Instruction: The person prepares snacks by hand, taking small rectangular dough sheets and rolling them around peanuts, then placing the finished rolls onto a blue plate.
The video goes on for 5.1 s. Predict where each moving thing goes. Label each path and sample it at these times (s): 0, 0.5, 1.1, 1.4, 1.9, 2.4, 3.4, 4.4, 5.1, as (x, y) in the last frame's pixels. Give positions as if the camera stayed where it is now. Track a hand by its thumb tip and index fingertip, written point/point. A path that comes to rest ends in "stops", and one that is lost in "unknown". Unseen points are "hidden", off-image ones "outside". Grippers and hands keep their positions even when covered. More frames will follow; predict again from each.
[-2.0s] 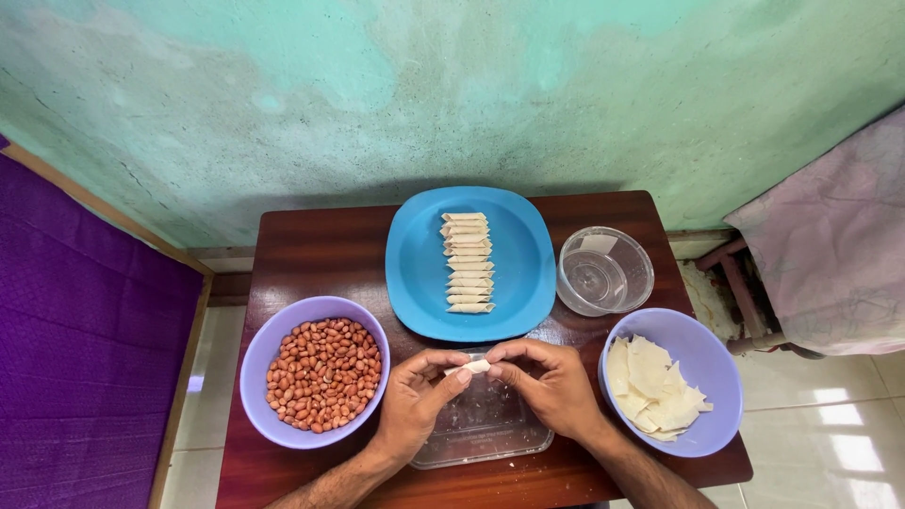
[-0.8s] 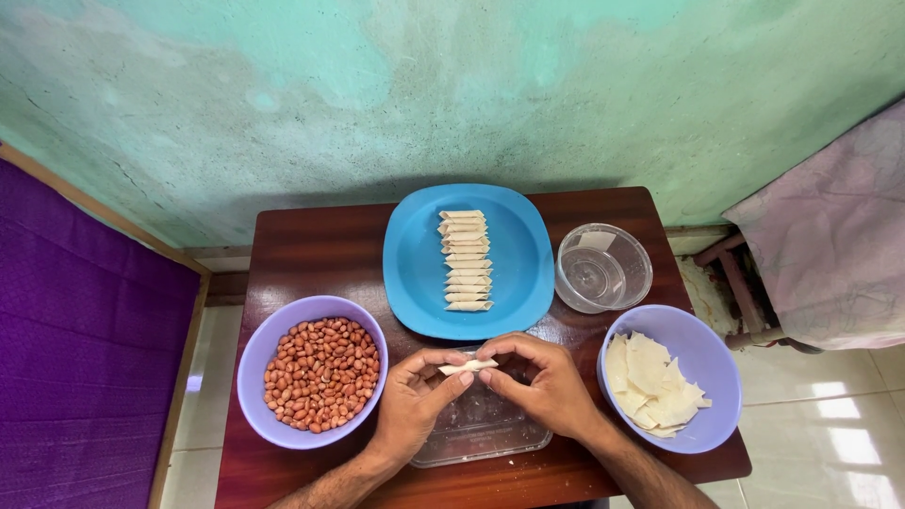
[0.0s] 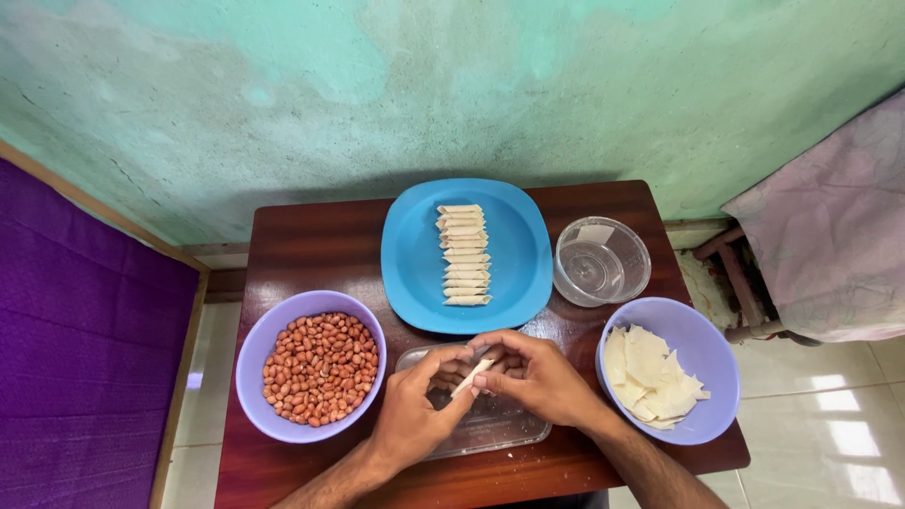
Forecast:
left hand: (479, 389)/(471, 352) (486, 402)/(481, 360) (468, 392)/(467, 382) (461, 401)/(464, 390) (455, 395)/(460, 387) (460, 396)/(463, 388) stops
right hand: (474, 381)/(466, 350) (479, 382)/(470, 376) (485, 365)/(476, 345) (482, 362)/(473, 348) (466, 417)/(471, 396) (474, 396)/(477, 391) (471, 401)/(471, 391) stops

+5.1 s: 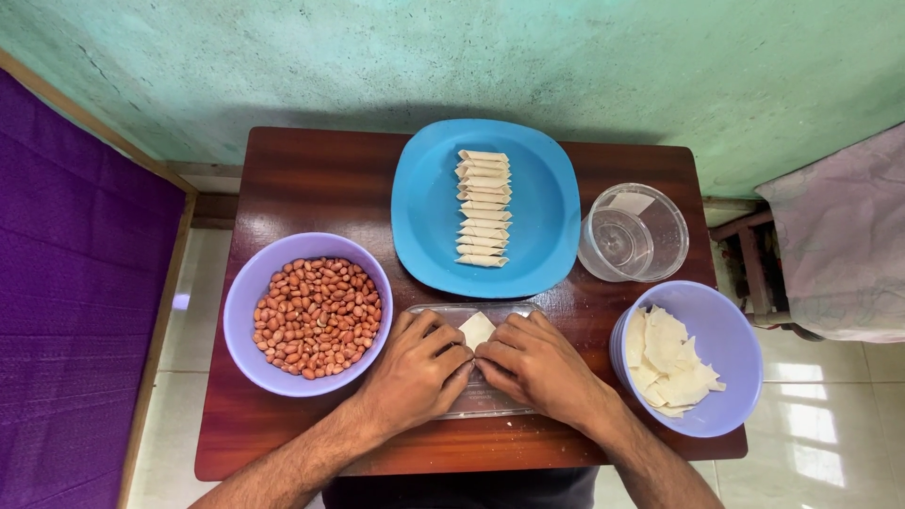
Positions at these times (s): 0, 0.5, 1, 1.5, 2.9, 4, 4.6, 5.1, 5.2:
left hand: (472, 361)/(466, 355) (472, 358)/(466, 356) (473, 355)/(468, 352) (471, 353)/(467, 350) (472, 358)/(465, 355) (471, 348)/(470, 338) stops
right hand: (479, 365)/(477, 354) (477, 366)/(479, 354) (478, 359)/(482, 350) (479, 352)/(484, 348) (480, 355)/(484, 351) (480, 349)/(483, 342) (481, 349)/(481, 334) stops

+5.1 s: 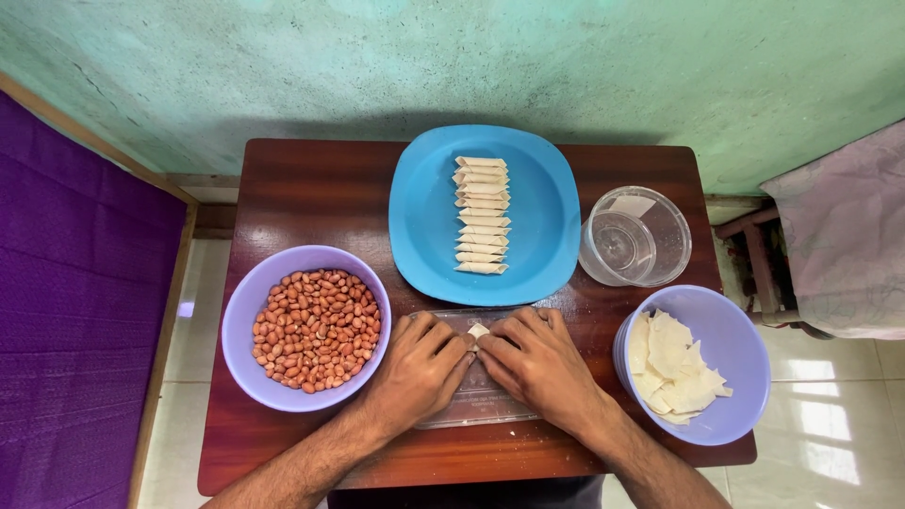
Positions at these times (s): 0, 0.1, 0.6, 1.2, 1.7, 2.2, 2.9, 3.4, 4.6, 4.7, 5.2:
right hand: (481, 355)/(479, 338) (482, 353)/(479, 337) (481, 361)/(486, 353) (483, 362)/(485, 353) (483, 358)/(487, 348) (482, 364)/(489, 357) (483, 359)/(489, 349) (487, 359)/(487, 344) (487, 348)/(496, 338) stops

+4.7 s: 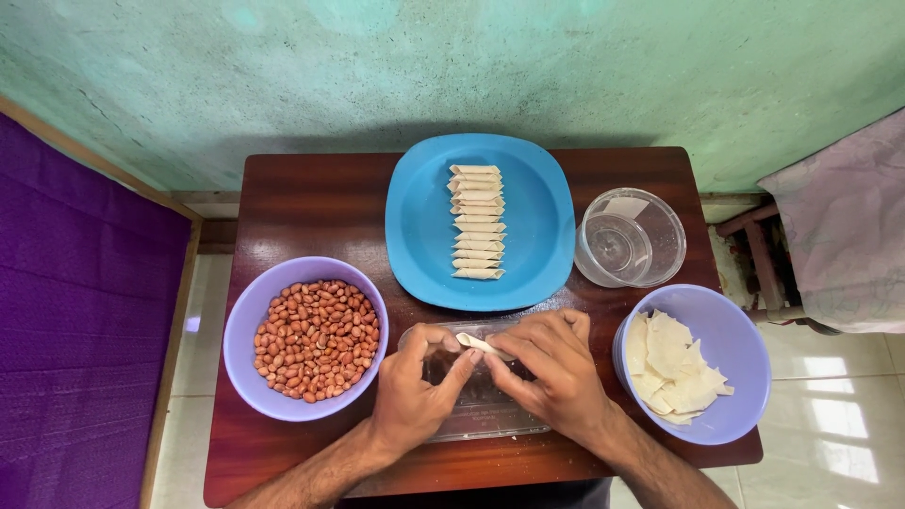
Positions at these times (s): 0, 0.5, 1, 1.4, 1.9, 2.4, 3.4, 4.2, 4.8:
small pale dough sheet roll: (478, 345) (475, 345) (476, 355) (473, 370) (478, 421) (479, 415) (500, 433) (470, 420) (481, 420)
left hand: (476, 356)/(456, 347) (479, 367)/(451, 352) (471, 366)/(439, 354) (466, 379)/(436, 356) (474, 426)/(440, 398) (468, 418)/(435, 394) (494, 434)/(454, 403) (469, 428)/(432, 407) (472, 434)/(428, 414)
right hand: (485, 350)/(492, 342) (487, 350)/(492, 343) (479, 361)/(496, 348) (522, 380)/(534, 350) (615, 249)/(630, 264) (639, 273)/(648, 252) (541, 460)/(542, 457) (516, 440)/(503, 398) (488, 442)/(488, 406)

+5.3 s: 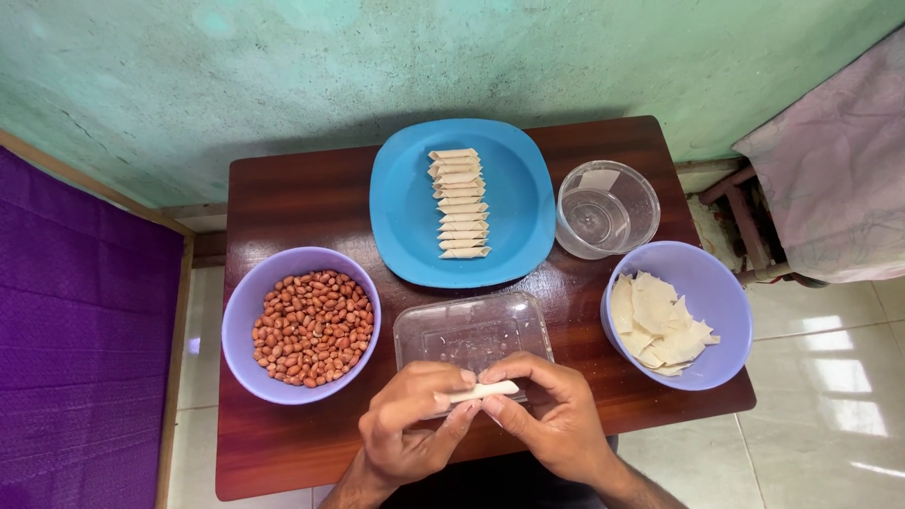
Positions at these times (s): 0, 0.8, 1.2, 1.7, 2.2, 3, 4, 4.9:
small pale dough sheet roll: (482, 392) (489, 398) (488, 396) (486, 394) (491, 395) (490, 403) (468, 409) (474, 408)
left hand: (475, 405)/(439, 402) (481, 410)/(460, 413) (478, 410)/(463, 411) (477, 405)/(457, 404) (481, 401)/(476, 392) (488, 408)/(476, 397) (481, 414)/(451, 393) (484, 411)/(459, 391)
right hand: (487, 402)/(482, 383) (485, 405)/(482, 389) (483, 401)/(479, 390) (484, 405)/(476, 386) (493, 405)/(488, 380) (488, 417)/(490, 389) (481, 416)/(477, 403) (483, 415)/(487, 408)

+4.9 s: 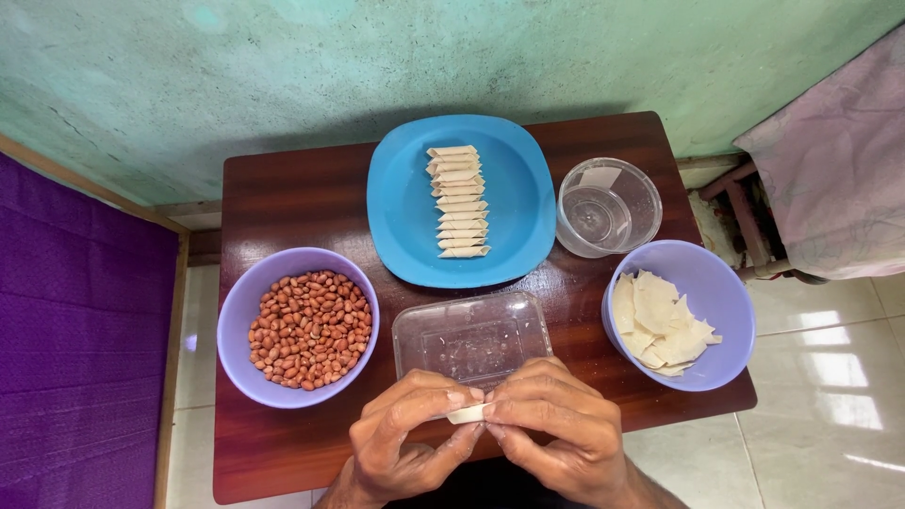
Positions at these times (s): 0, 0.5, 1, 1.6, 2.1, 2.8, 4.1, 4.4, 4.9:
small pale dough sheet roll: (475, 413) (485, 410) (491, 409) (482, 386) (501, 353) (479, 336) (477, 223) (479, 226) (458, 187)
left hand: (486, 416)/(460, 397) (487, 412)/(467, 385) (489, 410)/(481, 395) (484, 393)/(467, 389) (474, 398)/(463, 390) (474, 343)/(476, 319) (466, 248)/(462, 245) (460, 244)/(456, 209) (446, 199)/(445, 174)
right hand: (485, 419)/(488, 413) (489, 421)/(500, 392) (493, 419)/(497, 391) (483, 399)/(475, 377) (499, 364)/(488, 337) (502, 344)/(490, 326) (472, 230)/(466, 212) (479, 228)/(463, 203) (474, 198)/(470, 180)

